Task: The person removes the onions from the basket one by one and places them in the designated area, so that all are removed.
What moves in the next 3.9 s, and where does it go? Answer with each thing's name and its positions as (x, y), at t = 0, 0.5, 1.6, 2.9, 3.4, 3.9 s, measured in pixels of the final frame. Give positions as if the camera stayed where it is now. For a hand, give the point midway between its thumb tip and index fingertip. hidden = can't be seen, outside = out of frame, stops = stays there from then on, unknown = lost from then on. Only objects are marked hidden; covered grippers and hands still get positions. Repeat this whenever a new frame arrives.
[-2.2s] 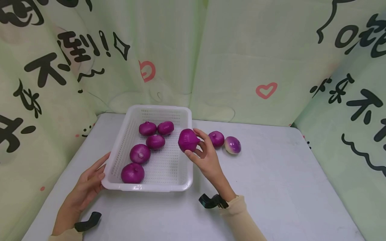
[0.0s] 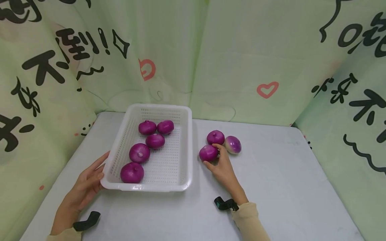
right hand: (214, 152) (215, 153) (215, 152) (206, 138) (193, 128) (173, 127)

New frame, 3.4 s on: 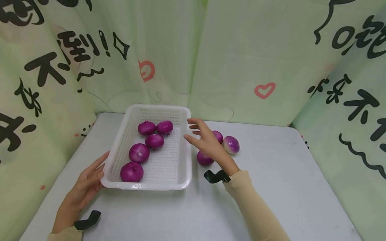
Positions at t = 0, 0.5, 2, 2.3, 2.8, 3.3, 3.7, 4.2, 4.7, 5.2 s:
purple onion: (154, 141) (154, 141) (153, 142) (154, 142) (155, 135) (165, 129) (177, 129) (199, 134) (221, 141) (229, 150)
right hand: (191, 128) (173, 127) (158, 143) (159, 143) (162, 133) (172, 127) (185, 128) (207, 133) (229, 141) (237, 150)

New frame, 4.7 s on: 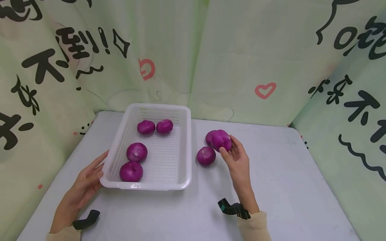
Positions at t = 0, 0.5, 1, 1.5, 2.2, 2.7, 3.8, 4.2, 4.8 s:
purple onion: (221, 141) (229, 150) (228, 155) (227, 158) (226, 159) stops
right hand: (230, 141) (237, 151) (236, 155) (235, 156) (233, 158) (233, 158) (233, 159) (234, 159) (235, 154)

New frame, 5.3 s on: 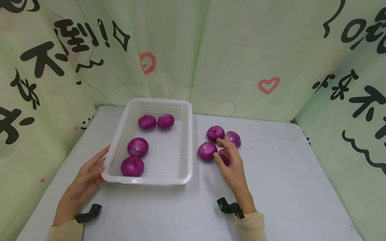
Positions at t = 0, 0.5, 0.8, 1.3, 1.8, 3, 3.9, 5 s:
purple onion: (147, 122) (147, 122) (147, 122) (147, 122) (147, 122) (146, 122) (147, 122) (162, 108)
right hand: (220, 147) (203, 133) (191, 126) (172, 117) (155, 115) (151, 119) (153, 122) (170, 109)

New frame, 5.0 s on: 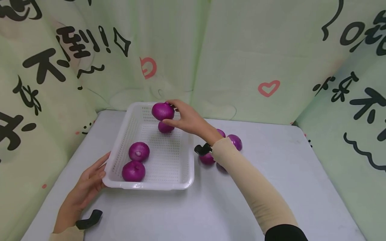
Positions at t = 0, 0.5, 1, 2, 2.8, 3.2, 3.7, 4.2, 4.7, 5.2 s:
purple onion: (163, 112) (177, 118) (200, 119) (239, 127) (254, 135) (256, 137) (255, 141) (255, 146) stops
right hand: (171, 113) (185, 119) (207, 121) (244, 130) (259, 137) (260, 138) (260, 142) (260, 146) stops

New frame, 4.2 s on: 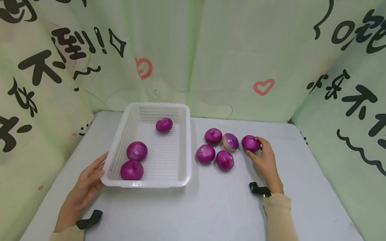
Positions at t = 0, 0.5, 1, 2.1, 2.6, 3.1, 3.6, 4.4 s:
right hand: (256, 144) (256, 145) (257, 145) (259, 142) (260, 141) (258, 137) (241, 137) (208, 138)

